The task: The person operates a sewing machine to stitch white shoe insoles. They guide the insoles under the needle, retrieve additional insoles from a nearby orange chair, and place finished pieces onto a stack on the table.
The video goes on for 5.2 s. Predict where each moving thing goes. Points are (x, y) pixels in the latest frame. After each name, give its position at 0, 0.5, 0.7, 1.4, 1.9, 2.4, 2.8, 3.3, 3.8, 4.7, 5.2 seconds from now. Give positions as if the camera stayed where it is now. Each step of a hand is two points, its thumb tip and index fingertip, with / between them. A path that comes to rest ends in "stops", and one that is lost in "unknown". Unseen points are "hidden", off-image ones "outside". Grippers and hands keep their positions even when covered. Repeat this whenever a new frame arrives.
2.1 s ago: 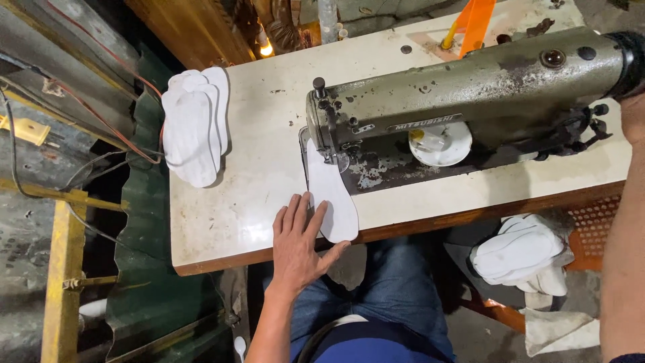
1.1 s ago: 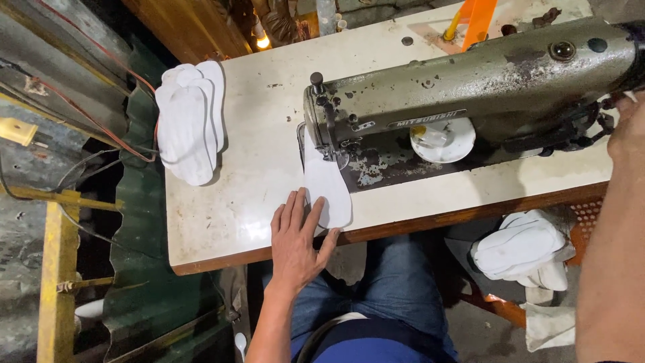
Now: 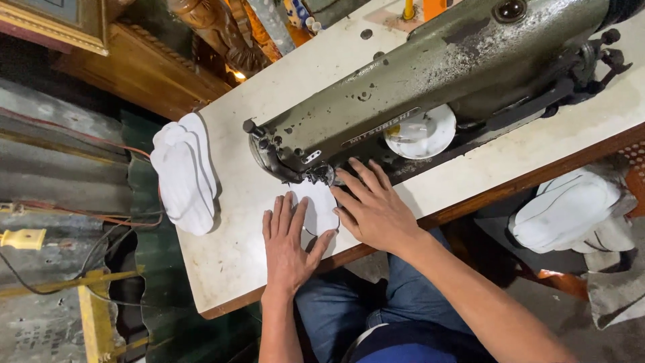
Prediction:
white shoe insole: (310, 192) (311, 186) (311, 184) (305, 182) (306, 184) (285, 184) (286, 202) (307, 222) (334, 215) (335, 207) (324, 206)
white shoe insole: (564, 212) (564, 212) (564, 212) (564, 212) (564, 212) (564, 212) (564, 212) (564, 212) (564, 212) (571, 209) outside
left hand: (335, 232)/(307, 199) (329, 223)/(302, 191) (326, 220)/(300, 188) (288, 179)/(288, 166) (285, 177)/(279, 164) (279, 195)/(272, 177) (291, 235)/(281, 217) (323, 267)/(300, 249) (357, 277)/(345, 254) (361, 260)/(344, 229) (354, 257)/(334, 230)
right hand: (333, 209)/(332, 191) (333, 211)/(331, 191) (333, 211)/(331, 189) (337, 210)/(332, 186) (337, 211)/(332, 186) (335, 214)/(332, 186) (334, 216)/(332, 186) (337, 218)/(336, 190) (453, 265)/(456, 242) (533, 234)/(537, 220) outside

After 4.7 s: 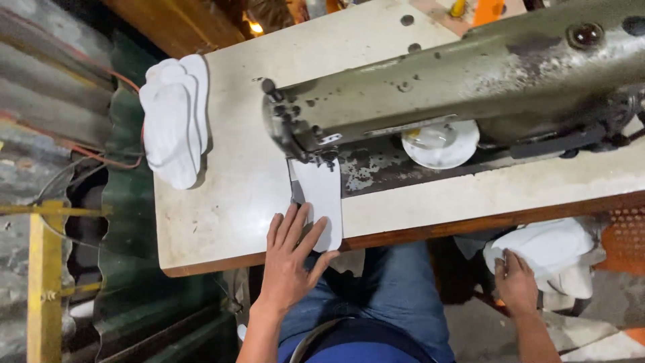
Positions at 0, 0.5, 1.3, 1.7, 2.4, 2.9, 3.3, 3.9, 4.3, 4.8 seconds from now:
white shoe insole: (321, 194) (311, 189) (305, 183) (305, 180) (305, 180) (302, 173) (297, 167) (294, 158) (292, 153) (291, 148)
white shoe insole: (539, 247) (603, 281) (378, 247) (325, 280) (326, 299) (338, 286) (340, 293) (326, 287) (323, 279) (319, 269)
left hand: (335, 252)/(326, 218) (328, 248)/(316, 216) (321, 235)/(305, 211) (317, 231)/(304, 207) (302, 254)/(310, 237) (303, 245)/(306, 220) (300, 227)/(301, 209) (301, 211)/(301, 201) (301, 211)/(299, 197) (302, 207)/(299, 191)
right hand: (499, 262)/(505, 249) outside/(643, 313) (411, 305)/(400, 313) (336, 349)/(333, 330) (330, 318)/(317, 297) (344, 292)/(327, 276) (345, 299)/(327, 284) (335, 288)/(317, 276) (335, 286)/(317, 266) (333, 272)/(315, 254)

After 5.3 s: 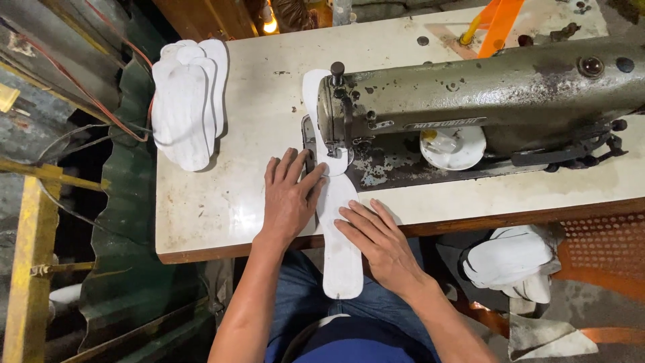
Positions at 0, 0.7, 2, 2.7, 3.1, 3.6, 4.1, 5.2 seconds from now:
white shoe insole: (321, 123) (321, 111) (311, 81) (304, 75) (286, 84) (182, 105) (166, 111) (170, 115)
white shoe insole: (341, 236) (339, 225) (341, 205) (335, 200) (334, 195) (336, 186) (340, 180) (339, 172)
left hand: (323, 180)/(325, 167) (320, 172)/(323, 156) (307, 140)/(306, 126) (303, 114)/(284, 92) (282, 119)/(266, 108) (214, 124)/(207, 110) (206, 145)/(198, 134) (312, 156)/(315, 137)
right hand: (354, 237)/(334, 222) (355, 222)/(333, 212) (352, 215)/(337, 192) (348, 239)/(333, 201) (338, 243)/(331, 203) (329, 250)/(332, 204) (335, 233)/(336, 198) (333, 216)/(339, 186)

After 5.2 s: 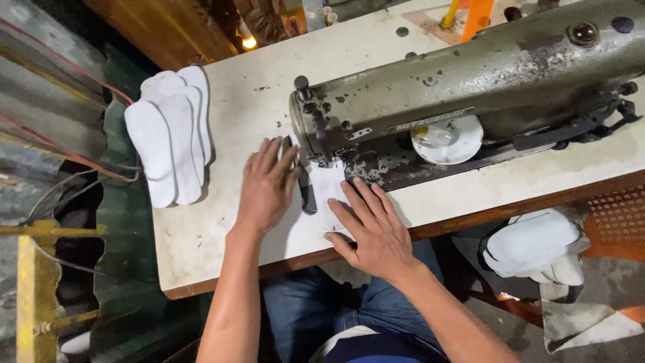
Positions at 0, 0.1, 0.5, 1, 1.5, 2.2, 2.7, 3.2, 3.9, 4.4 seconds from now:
white shoe insole: (328, 186) (327, 183) (326, 177) (323, 172) (321, 169) (318, 168) stops
left hand: (300, 173)/(299, 152) (309, 166)/(304, 152) (306, 158)/(305, 138) (301, 151)/(301, 132) (295, 150)/(295, 127) (291, 152)/(293, 122) (293, 148)/(292, 119) (289, 148)/(288, 123) (285, 155)/(285, 122) (283, 143)/(280, 121)
right hand: (325, 234)/(328, 202) (326, 233)/(328, 201) (325, 233)/(333, 196) (334, 214)/(336, 194) (330, 216)/(334, 189) (329, 218)/(333, 191) (326, 220)/(331, 190) (328, 225)/(333, 191) stops

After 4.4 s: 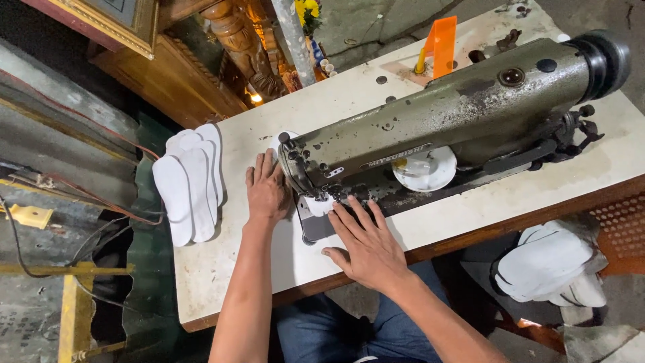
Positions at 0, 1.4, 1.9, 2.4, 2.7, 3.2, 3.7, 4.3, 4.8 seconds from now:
white shoe insole: (313, 197) (331, 239) (335, 238) (332, 235) (328, 231) (326, 227) (325, 223) (324, 218) (322, 215)
left hand: (287, 179)/(284, 160) (344, 298)/(347, 280) (350, 294)/(348, 273) (351, 288)/(339, 261) (349, 285)/(337, 258) (344, 279)/(333, 253) (342, 274)/(332, 249) (339, 267)/(330, 243) (335, 261)/(328, 240)
right hand: (323, 250)/(329, 215) (352, 230)/(336, 212) (360, 233)/(336, 218) (353, 235)/(336, 220) stops

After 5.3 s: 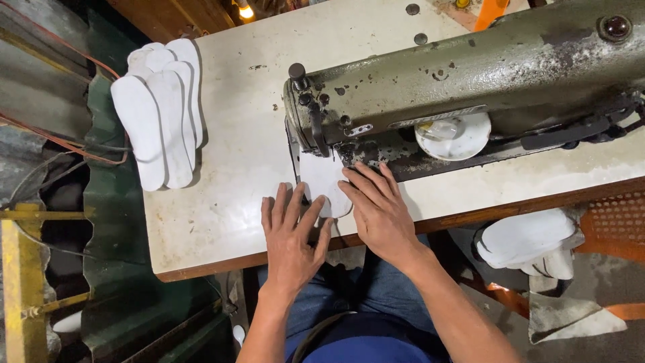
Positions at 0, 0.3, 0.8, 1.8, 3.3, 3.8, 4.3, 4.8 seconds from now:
white shoe insole: (321, 168) (319, 166) (318, 164) (318, 162) (307, 152) (288, 174) (299, 193) (325, 207)
left hand: (329, 220)/(324, 199) (326, 217)/(322, 195) (322, 209)/(319, 189) (317, 192)/(314, 172) (283, 147)/(278, 112) (284, 209)/(270, 185) (291, 243)/(276, 222) (329, 272)/(327, 251)
right hand: (353, 198)/(337, 184) (351, 198)/(337, 184) (348, 199)/(336, 185) (339, 201)/(333, 183) (335, 207)/(339, 167) (331, 209)/(339, 164) (335, 206)/(337, 168) (349, 199)/(343, 175)

